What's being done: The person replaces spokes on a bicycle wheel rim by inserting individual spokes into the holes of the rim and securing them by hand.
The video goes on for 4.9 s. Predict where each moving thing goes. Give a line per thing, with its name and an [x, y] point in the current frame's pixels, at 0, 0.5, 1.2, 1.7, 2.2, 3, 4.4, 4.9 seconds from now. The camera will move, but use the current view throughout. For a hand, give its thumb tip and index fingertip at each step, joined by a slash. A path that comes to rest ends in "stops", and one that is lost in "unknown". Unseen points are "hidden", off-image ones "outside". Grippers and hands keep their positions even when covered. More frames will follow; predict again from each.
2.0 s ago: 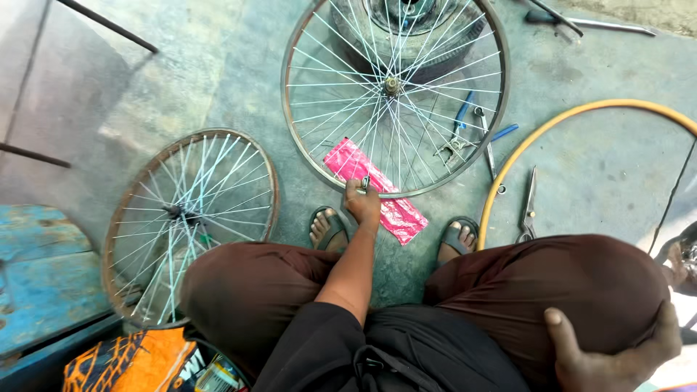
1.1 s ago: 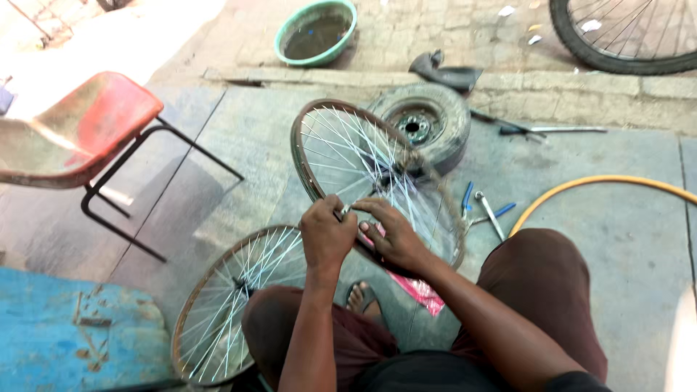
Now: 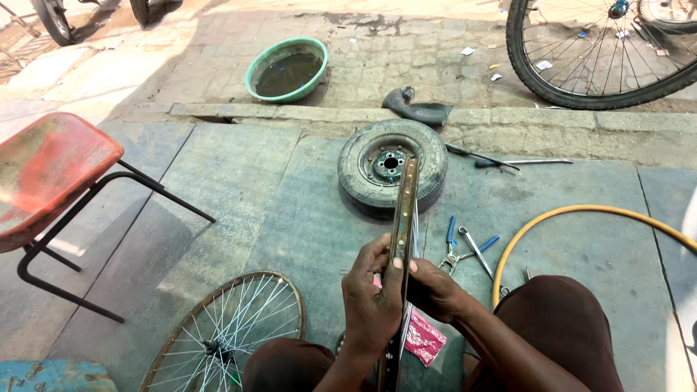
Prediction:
rusty spoked bicycle wheel: [401, 278] [411, 262] [413, 280] [417, 265] [422, 262] [409, 263] [422, 252] [425, 248]
left hand: [395, 257]/[390, 235] [389, 248]/[370, 221] [407, 263]/[402, 247] [405, 253]/[398, 236] [407, 254]/[403, 238] [392, 254]/[388, 240] stops
right hand: [411, 256]/[384, 265] [402, 270]/[379, 260] [417, 264]/[423, 241] [405, 285]/[408, 258] [412, 255]/[398, 279] [410, 265]/[385, 272] [405, 273]/[389, 269] [402, 270]/[389, 255]

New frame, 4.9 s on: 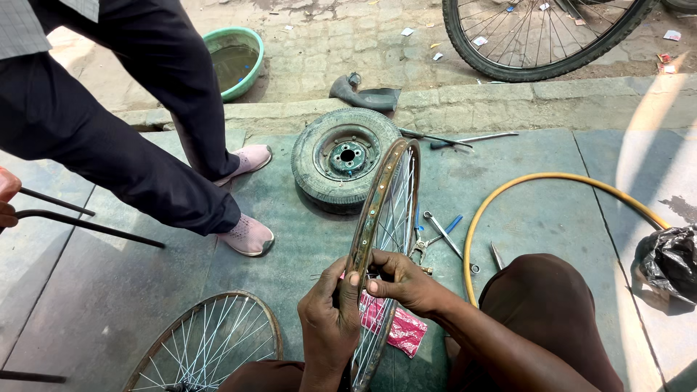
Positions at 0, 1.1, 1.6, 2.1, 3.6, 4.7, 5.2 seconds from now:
rusty spoked bicycle wheel: [386, 261] [374, 243] [371, 242] [373, 245] [391, 254] [386, 254] [357, 258]
round metal spoke key: [374, 274] [368, 236] [347, 273] [348, 274] [367, 282] hidden [339, 263]
left hand: [356, 274]/[351, 258] [326, 270]/[336, 255] [330, 276]/[329, 257] [331, 277]/[330, 259] [354, 276]/[342, 253] [354, 265]/[335, 247] [325, 269]/[322, 252]
right hand: [365, 288]/[350, 271] [373, 234]/[368, 238] [348, 275]/[337, 261] [338, 289]/[335, 268] [372, 279]/[351, 281] [359, 284]/[351, 264] [337, 278]/[339, 248]

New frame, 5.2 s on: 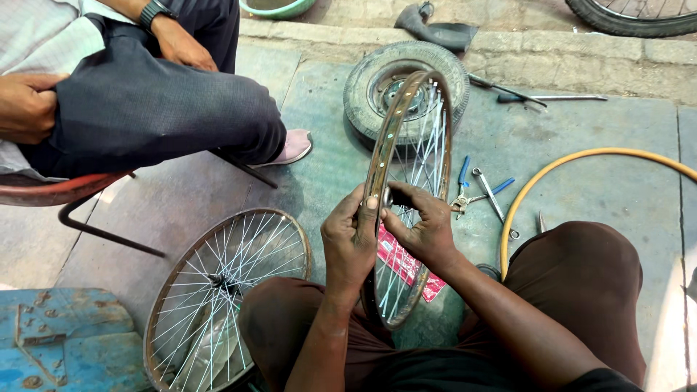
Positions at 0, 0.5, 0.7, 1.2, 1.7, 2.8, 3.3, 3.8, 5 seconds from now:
rusty spoked bicycle wheel: [408, 196] [409, 192] [414, 191] [421, 193] [431, 188] [423, 198] [428, 189] [429, 190] [418, 198]
round metal spoke key: [388, 198] [385, 211] [385, 213] [381, 220] [422, 203] [379, 175] [384, 197] [375, 203] [387, 230]
left hand: [373, 200]/[374, 183] [360, 193]/[365, 171] [364, 196]/[365, 173] [367, 195]/[371, 177] [397, 220]/[389, 194] [360, 196]/[361, 175] stops
right hand: [384, 212]/[392, 183] [383, 229]/[385, 195] [390, 212]/[376, 203] [388, 213]/[371, 220] [394, 210]/[397, 196] [389, 160]/[378, 173] [383, 212]/[382, 188] [387, 194]/[365, 200] [390, 233]/[390, 216]

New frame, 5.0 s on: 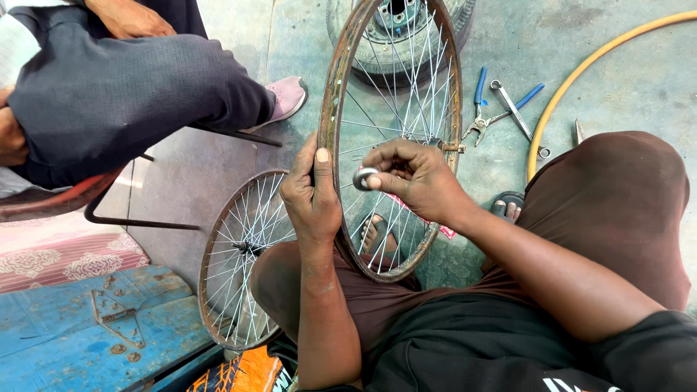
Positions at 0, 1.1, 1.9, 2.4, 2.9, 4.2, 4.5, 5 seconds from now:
rusty spoked bicycle wheel: [392, 136] [397, 146] [402, 165] [399, 164] [399, 160] [414, 140] [417, 136] [405, 145]
round metal spoke key: [366, 179] [355, 187] [403, 148] [404, 140] hidden hidden hidden hidden
left hand: [321, 150]/[321, 128] [329, 157]/[328, 133] [359, 174]/[355, 146] [356, 174]/[355, 148] [345, 174]/[347, 147] [352, 172]/[348, 145] [355, 169]/[352, 143] [346, 171]/[343, 145]
right hand: [369, 181]/[368, 162] [354, 203]/[361, 178] [393, 147]/[386, 136] [403, 133]/[397, 129] [408, 117]/[398, 128] [420, 134]/[403, 152] [427, 131]/[406, 148] [419, 144]/[399, 154]

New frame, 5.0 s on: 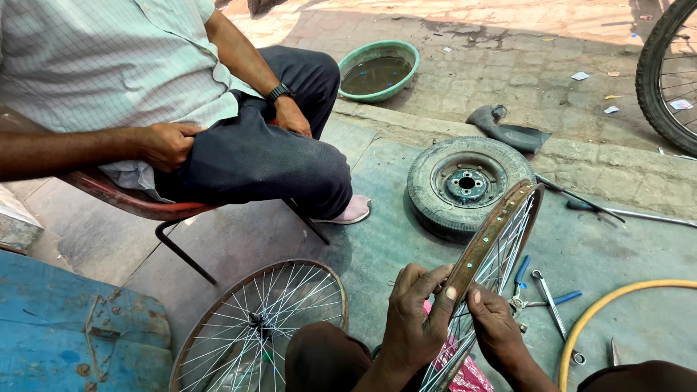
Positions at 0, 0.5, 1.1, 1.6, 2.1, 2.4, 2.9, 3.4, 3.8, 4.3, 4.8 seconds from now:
rusty spoked bicycle wheel: [482, 289] [485, 294] [492, 294] [501, 302] [482, 298] [483, 302] [482, 303] [473, 294] [491, 277] [467, 283] [478, 286]
left hand: [452, 288]/[452, 267] [457, 296]/[457, 273] [467, 297]/[468, 278] [471, 295]/[456, 256] [459, 287]/[460, 266] [457, 290]/[457, 267] [465, 294]/[457, 264] [426, 275]/[436, 255] [449, 297]/[453, 281] [428, 278]/[436, 259] [431, 280]/[443, 261]
right hand: [480, 292]/[454, 292] [481, 296]/[451, 293] [441, 302]/[437, 294] [454, 311]/[442, 302] [448, 304]/[439, 289] [444, 304]/[435, 301] [441, 308]/[437, 303] [451, 303]/[430, 286] [469, 283]/[465, 260] [443, 288]/[460, 259] [453, 287]/[447, 276]

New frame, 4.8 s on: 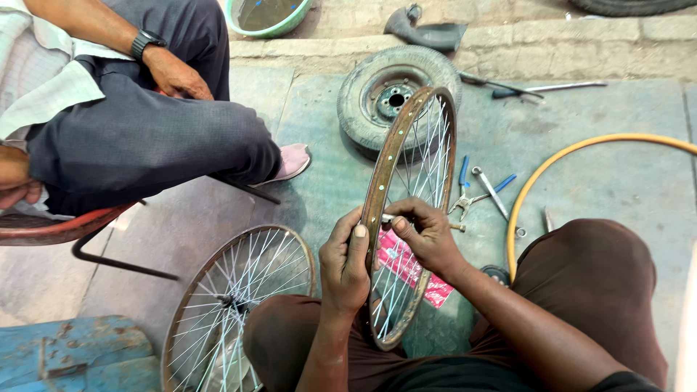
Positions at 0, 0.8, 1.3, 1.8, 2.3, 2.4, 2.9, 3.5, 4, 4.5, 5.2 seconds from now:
rusty spoked bicycle wheel: [409, 218] [427, 233] [428, 229] [429, 218] [427, 220] [425, 222] [424, 228] [424, 223] [407, 216] [405, 212] [422, 197]
round metal spoke key: [389, 219] [410, 228] [432, 220] [407, 230] hidden hidden hidden [406, 218] [394, 233] [388, 236] [419, 203]
left hand: [359, 229]/[368, 206] [390, 237]/[389, 212] [400, 235]/[396, 204] [390, 234]/[379, 202] [388, 236]/[381, 207] [389, 237]/[382, 209] [388, 231]/[383, 206] [388, 226]/[385, 203] [361, 216]/[371, 192] [365, 208]/[372, 187] [396, 203]/[391, 174]
right hand: [391, 226]/[385, 217] [399, 236]/[417, 212] [422, 225]/[431, 195] [406, 242]/[398, 216] [407, 224]/[389, 239] [407, 227]/[390, 240] [389, 244]/[389, 230] [411, 219]/[402, 218] [389, 249]/[393, 221] [395, 223]/[376, 233] [427, 193]/[411, 197]

